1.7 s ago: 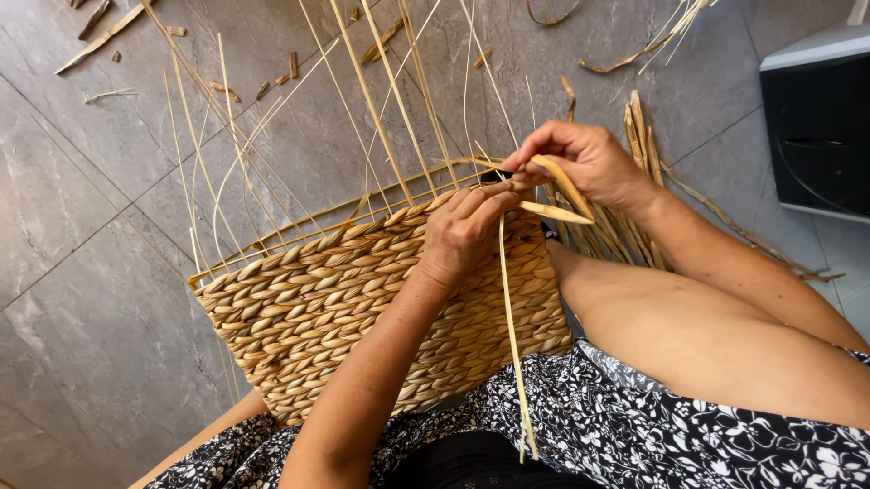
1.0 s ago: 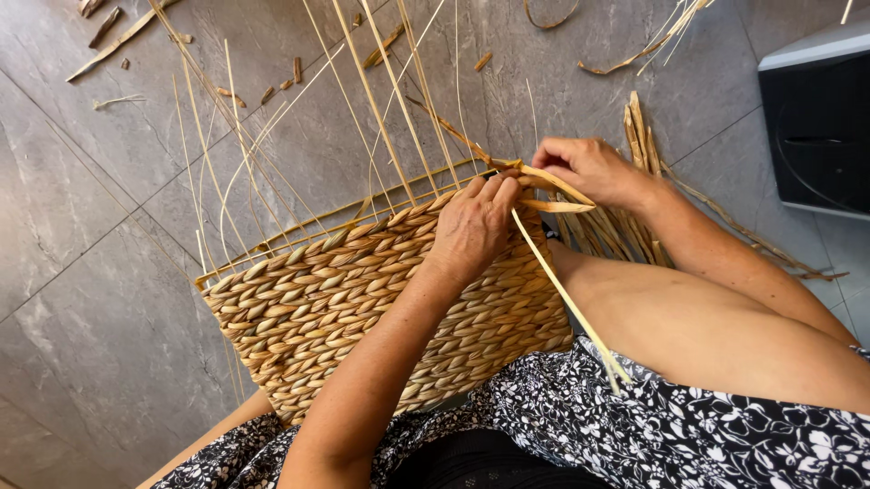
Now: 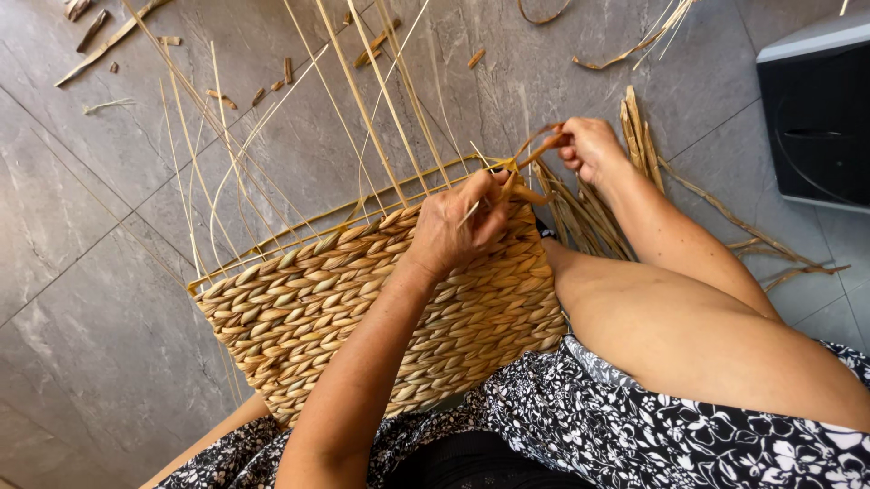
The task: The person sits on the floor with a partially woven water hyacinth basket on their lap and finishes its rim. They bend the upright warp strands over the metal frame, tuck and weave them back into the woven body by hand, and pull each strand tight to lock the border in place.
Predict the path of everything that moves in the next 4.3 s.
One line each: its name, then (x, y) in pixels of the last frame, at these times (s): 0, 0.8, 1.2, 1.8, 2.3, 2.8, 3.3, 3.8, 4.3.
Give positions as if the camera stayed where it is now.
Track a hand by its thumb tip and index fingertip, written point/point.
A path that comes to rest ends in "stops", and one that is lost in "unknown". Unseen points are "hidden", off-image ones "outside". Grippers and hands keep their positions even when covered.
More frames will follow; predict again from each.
thin water hyacinth strand: (538, 144) (595, 102) (367, 81) (364, 107) (539, 281) (484, 326) (466, 309) stops
left hand: (504, 203)/(490, 195) (526, 176)/(512, 155) (498, 161)/(491, 157) (503, 166)/(501, 159) (488, 213)/(494, 178) (499, 201)/(491, 186) (488, 179)/(483, 173) stops
right hand: (560, 127)/(552, 127) (693, 24)/(670, 42) (523, 185)/(525, 181) (516, 174)/(509, 168) (520, 172)/(504, 172) (518, 182)/(497, 177) (516, 180)/(493, 176) (516, 184)/(488, 178) (513, 186)/(496, 181)

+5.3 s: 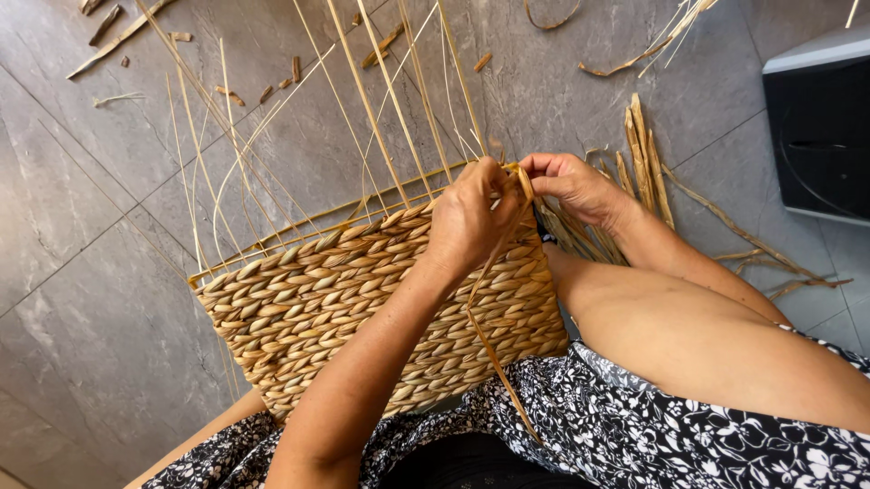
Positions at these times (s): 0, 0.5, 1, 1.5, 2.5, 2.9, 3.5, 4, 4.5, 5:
thin water hyacinth strand: (470, 302) (465, 302) (448, 318) (398, 145) (305, 126) (310, 191) (329, 212) (336, 223) (349, 227) (339, 226)
left hand: (516, 192)/(498, 191) (495, 238)/(477, 236) (503, 217)/(482, 189) (403, 135)/(442, 161) (462, 172)/(432, 112) (462, 205)/(450, 201) (454, 207)/(456, 190) (469, 163)/(460, 147) (506, 205)/(511, 193) (454, 201)/(437, 191)
right hand: (527, 186)/(513, 179) (531, 193)/(518, 169) (527, 175)/(507, 159) (513, 165)/(505, 156) (501, 167)/(493, 161) (499, 156)/(510, 152) (499, 149)/(503, 143) (493, 164)/(493, 152) (496, 158)/(492, 152) (486, 172)/(486, 162)

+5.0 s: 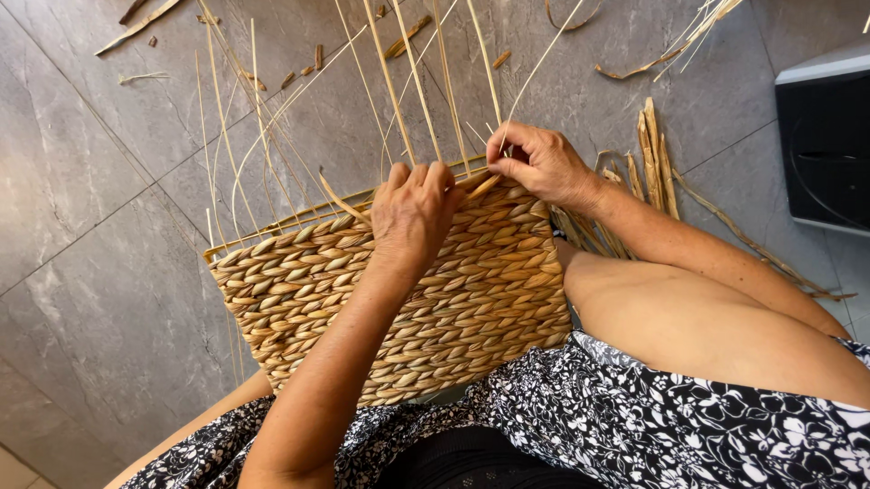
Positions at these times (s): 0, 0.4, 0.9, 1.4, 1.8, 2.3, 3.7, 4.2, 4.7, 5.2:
thin water hyacinth strand: (351, 209) (351, 220) (454, 182) (381, 90) (342, 146) (453, 190) hidden hidden hidden hidden
left hand: (462, 190)/(446, 180) (460, 219)/(451, 187) (435, 184)/(429, 177) (465, 143)/(472, 130) (437, 148)/(467, 134) (436, 197)/(425, 187) (422, 194)/(418, 182) (434, 215)/(436, 208) (450, 156)/(445, 145) (426, 206)/(414, 171)
right hand: (493, 165)/(494, 156) (490, 160)/(495, 149) (485, 179)/(477, 167) (490, 159)/(488, 149) (486, 157)/(484, 150) (479, 169)/(481, 159) (455, 187)/(452, 177) (465, 172)/(466, 165) (467, 166)/(467, 160) (454, 174)/(448, 171)

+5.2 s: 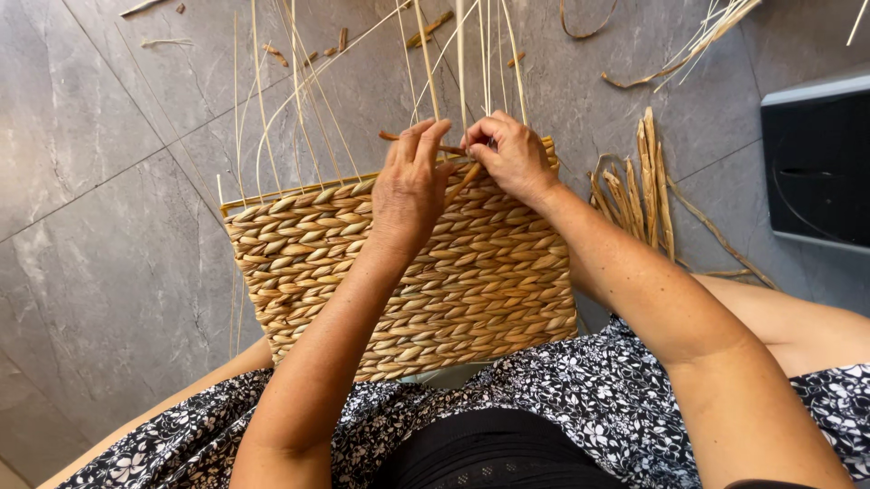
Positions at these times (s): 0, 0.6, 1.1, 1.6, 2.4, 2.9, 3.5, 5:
left hand: (450, 167)/(444, 130) (429, 182)/(425, 168) (425, 172)/(423, 165) (412, 131)/(396, 136) (437, 174)/(437, 152) (404, 178)/(398, 176) (416, 174)/(413, 167) (398, 173)/(388, 169)
right hand: (472, 147)/(467, 144) (469, 148)/(476, 140) (466, 147)/(463, 141) (453, 151)/(456, 142) (447, 154)/(447, 145) (444, 154)/(450, 145) (435, 159)/(431, 152) (423, 158)/(430, 150)

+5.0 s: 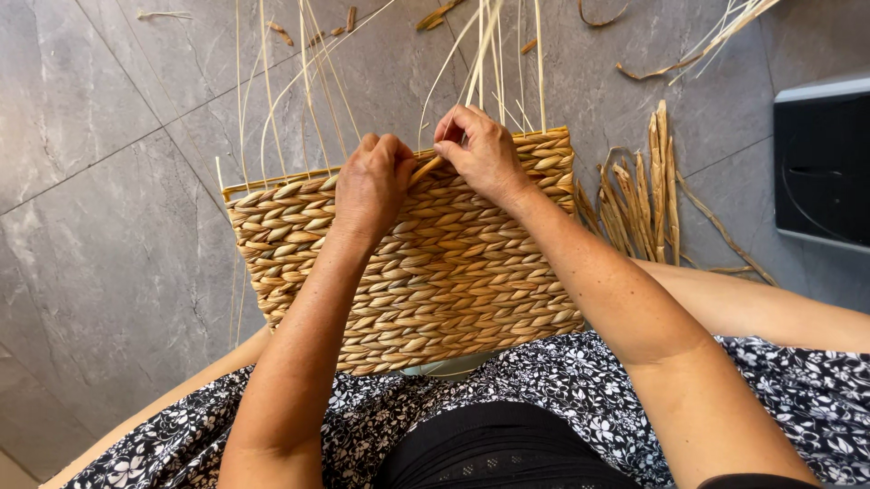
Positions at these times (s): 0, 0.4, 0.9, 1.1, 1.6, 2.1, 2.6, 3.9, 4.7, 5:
wide water hyacinth strand: hidden hidden hidden hidden hidden hidden hidden (658, 167) (664, 112) (591, 110)
left hand: (412, 160)/(402, 157) (405, 163)/(405, 158) (394, 168)/(393, 162) (394, 167)/(393, 163) (397, 168)/(395, 163) (398, 169)/(395, 164) (400, 168)/(397, 164) (380, 153)/(375, 138) (531, 195)/(542, 170) (339, 164)/(343, 140)
right hand: (437, 146)/(444, 138) (463, 130)/(460, 120) (652, 160)/(652, 170) (633, 177)/(654, 168) (666, 140)/(673, 141) (608, 190)/(615, 188) (593, 190)/(596, 194) (655, 125)/(656, 119) outside outside

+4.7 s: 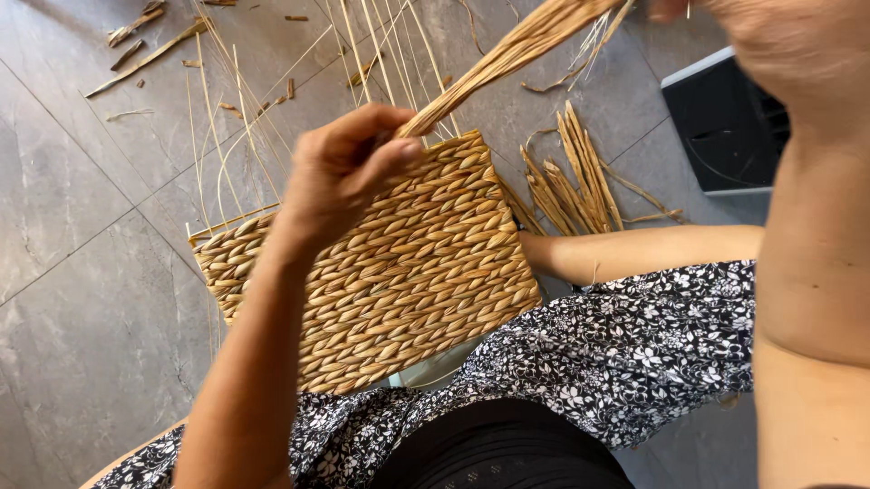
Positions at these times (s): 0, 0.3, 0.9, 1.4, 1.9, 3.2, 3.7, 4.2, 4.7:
wide water hyacinth strand: (496, 64) (451, 80) (333, 190) (198, 210) (240, 239) (231, 235) (232, 237) (237, 247) (240, 257)
left hand: (410, 144)/(419, 126) (249, 143)/(250, 125) (269, 136)/(263, 101) (305, 151)/(307, 142) (358, 166)/(357, 161) (341, 174)/(340, 173) (346, 159)/(351, 150) (339, 168)/(335, 162) (345, 193)/(336, 177)
right hand: (696, 19)/(680, 24) (708, 9)/(690, 22) (467, 117)/(463, 107) (384, 146)/(376, 137) (393, 163)/(395, 160) (358, 153)/(355, 150) (363, 158)/(361, 152) stops

